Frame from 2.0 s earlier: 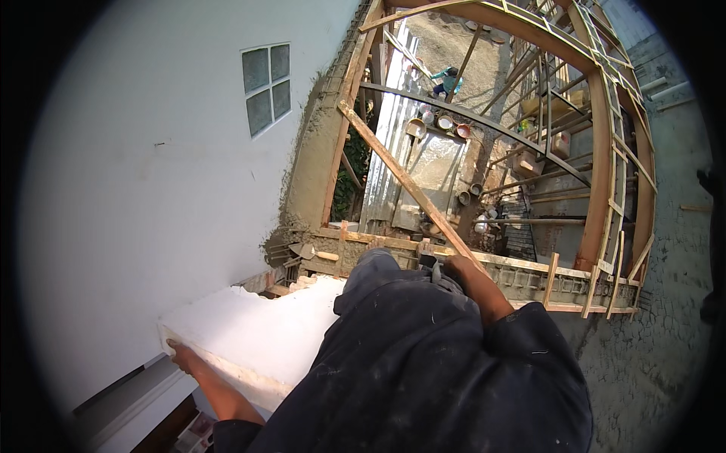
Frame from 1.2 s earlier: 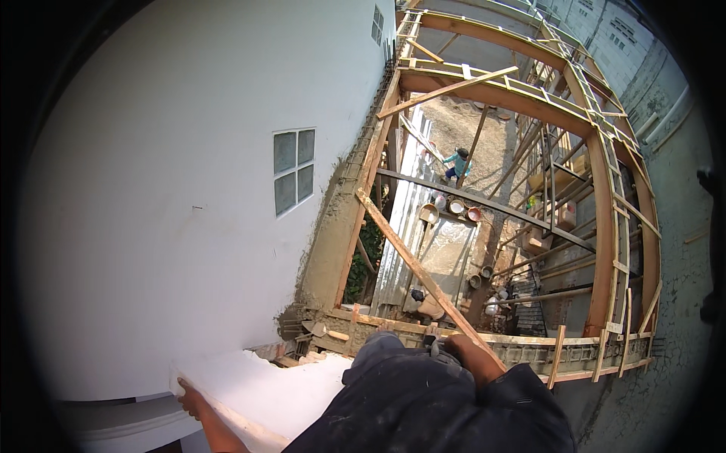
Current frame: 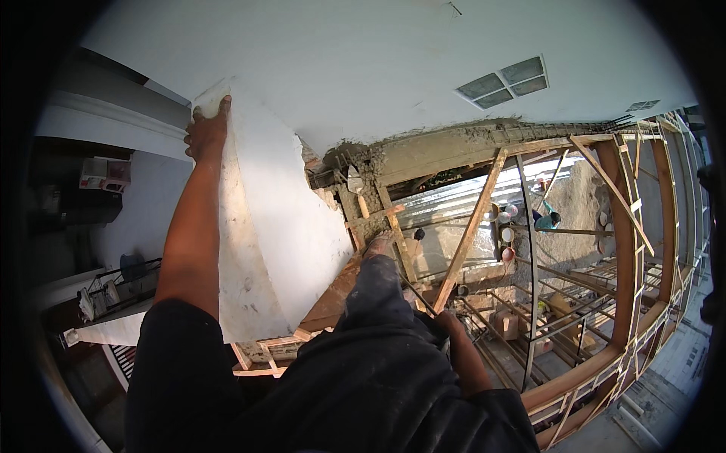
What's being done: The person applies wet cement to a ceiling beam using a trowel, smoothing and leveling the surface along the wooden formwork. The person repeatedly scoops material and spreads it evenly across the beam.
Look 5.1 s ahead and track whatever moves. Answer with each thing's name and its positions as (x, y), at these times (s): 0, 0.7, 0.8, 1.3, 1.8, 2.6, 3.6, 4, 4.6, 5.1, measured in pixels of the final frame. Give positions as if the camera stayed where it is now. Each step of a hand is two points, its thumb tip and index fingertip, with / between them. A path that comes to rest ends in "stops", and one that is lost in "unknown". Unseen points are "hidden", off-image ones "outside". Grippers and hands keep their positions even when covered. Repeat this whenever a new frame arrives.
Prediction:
long thin rod: (420, 298) (412, 284) (412, 281) (396, 222) (373, 175) (379, 180) (376, 169) (371, 173) stops
right hand: (434, 321)/(437, 322) (437, 307)/(442, 307) (444, 308)/(449, 308) (446, 268)/(454, 259) (394, 186)/(401, 188) (404, 205)/(408, 203) (405, 183)/(408, 182) (393, 184)/(400, 185) (391, 178)/(398, 180) (393, 185)/(406, 189)

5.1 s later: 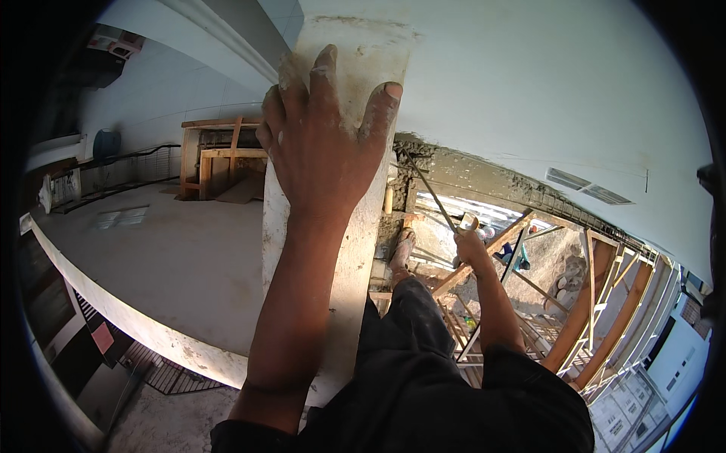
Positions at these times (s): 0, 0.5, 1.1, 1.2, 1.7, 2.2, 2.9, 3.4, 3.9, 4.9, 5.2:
long thin rod: (438, 203) (442, 190) (471, 171) (477, 170) (472, 169) (470, 178) (481, 204) (452, 227) (444, 221) (450, 231) (443, 224)
right hand: (455, 234)/(462, 241) (465, 222)/(469, 220) (518, 195)/(520, 193) (521, 197)/(525, 196) (508, 191)/(513, 190) (503, 204)/(507, 205) (500, 252)/(501, 255) (469, 282)/(470, 283) (448, 277)/(447, 281) (459, 286)/(455, 293) (451, 278)/(452, 282)

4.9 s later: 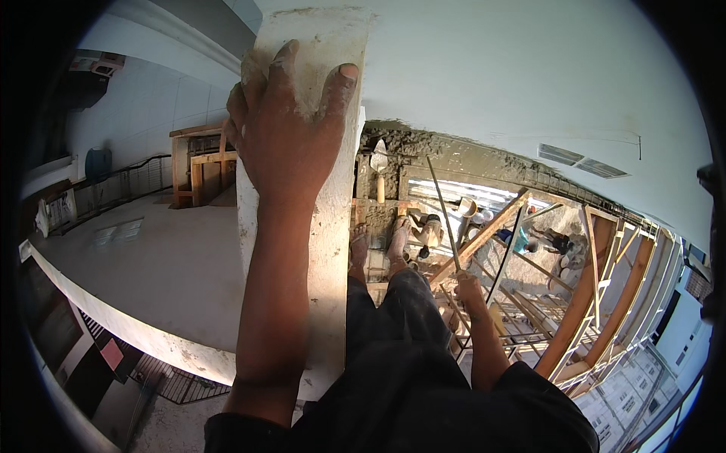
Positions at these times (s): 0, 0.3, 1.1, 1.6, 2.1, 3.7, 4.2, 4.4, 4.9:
pointed steel trowel with wooden handle: (379, 166) (379, 166) hidden hidden hidden (418, 171) (464, 153) (440, 150) (444, 153)
long thin rod: (444, 215) (435, 209) (446, 264) hidden hidden hidden hidden hidden hidden
left hand: (355, 78)/(290, 51) (353, 76)/(294, 49) (363, 73)/(294, 51) (368, 72)/(300, 49) (363, 73)/(298, 50) (366, 240)/(367, 229) (362, 243)/(363, 232) stops
right hand: (456, 270)/(454, 277) (447, 262)/(449, 267) (475, 307)/(474, 311) (446, 203)/(449, 193) (431, 183)/(431, 176) (413, 207)/(419, 202) (454, 179)/(456, 179) (430, 164)/(426, 169) (429, 167)/(428, 175)

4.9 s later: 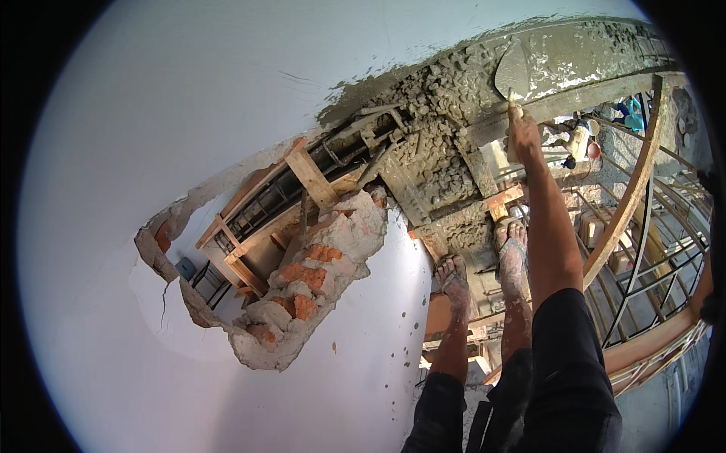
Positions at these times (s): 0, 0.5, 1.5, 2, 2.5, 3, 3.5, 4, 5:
pointed steel trowel with wooden handle: (513, 79) (483, 90) (566, 72) (480, 83) (501, 79) (509, 77) (540, 55) (483, 76) (580, 69)
right hand: (503, 112)/(511, 123) (492, 124)/(501, 125) (557, 90)/(552, 107) (476, 123)/(488, 132) (501, 121)/(511, 124) (506, 108)/(515, 115) (522, 78)/(518, 96) (479, 102)/(486, 107) (577, 94)/(579, 98)

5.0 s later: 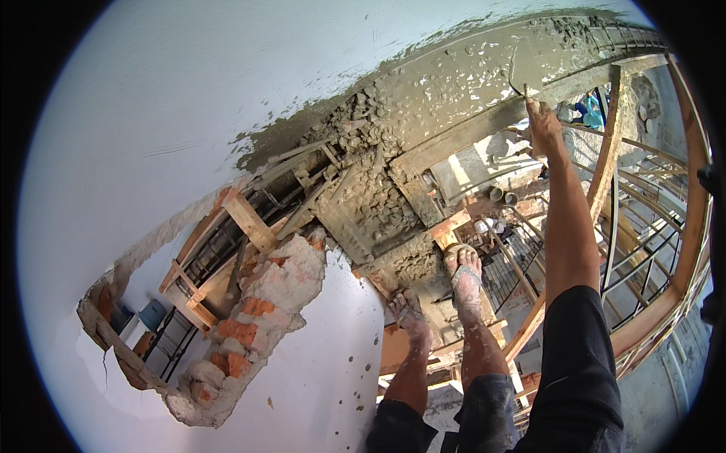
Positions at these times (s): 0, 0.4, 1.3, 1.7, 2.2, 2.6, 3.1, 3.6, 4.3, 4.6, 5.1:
pointed steel trowel with wooden handle: (525, 72) (442, 111) (434, 105) (413, 114) (515, 77) (439, 133) (452, 160) (454, 171) (422, 182) (434, 207) (425, 246)
right hand: (523, 101)/(527, 105) (456, 151)/(469, 144) (451, 145)/(464, 138) (436, 153)/(447, 146) (520, 111)/(526, 116) (427, 191)/(448, 176) (463, 211)/(470, 197) (445, 235)/(454, 219) (475, 202)/(470, 200) (483, 209)/(480, 197) (418, 302)/(431, 289)

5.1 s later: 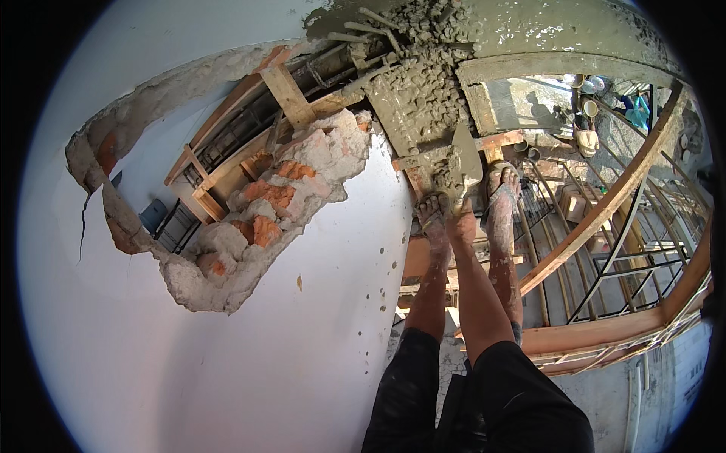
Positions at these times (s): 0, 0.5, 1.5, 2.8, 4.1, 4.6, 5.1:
pointed steel trowel with wooden handle: (465, 159) (465, 122) (422, 139) (434, 109) (484, 203) (458, 176) (462, 199)
right hand: (447, 213)/(461, 203) (443, 179)/(462, 171) (463, 141)/(467, 139) (446, 147)/(450, 142) (471, 236)/(484, 230) (447, 211)/(463, 201) (467, 246)/(483, 221)

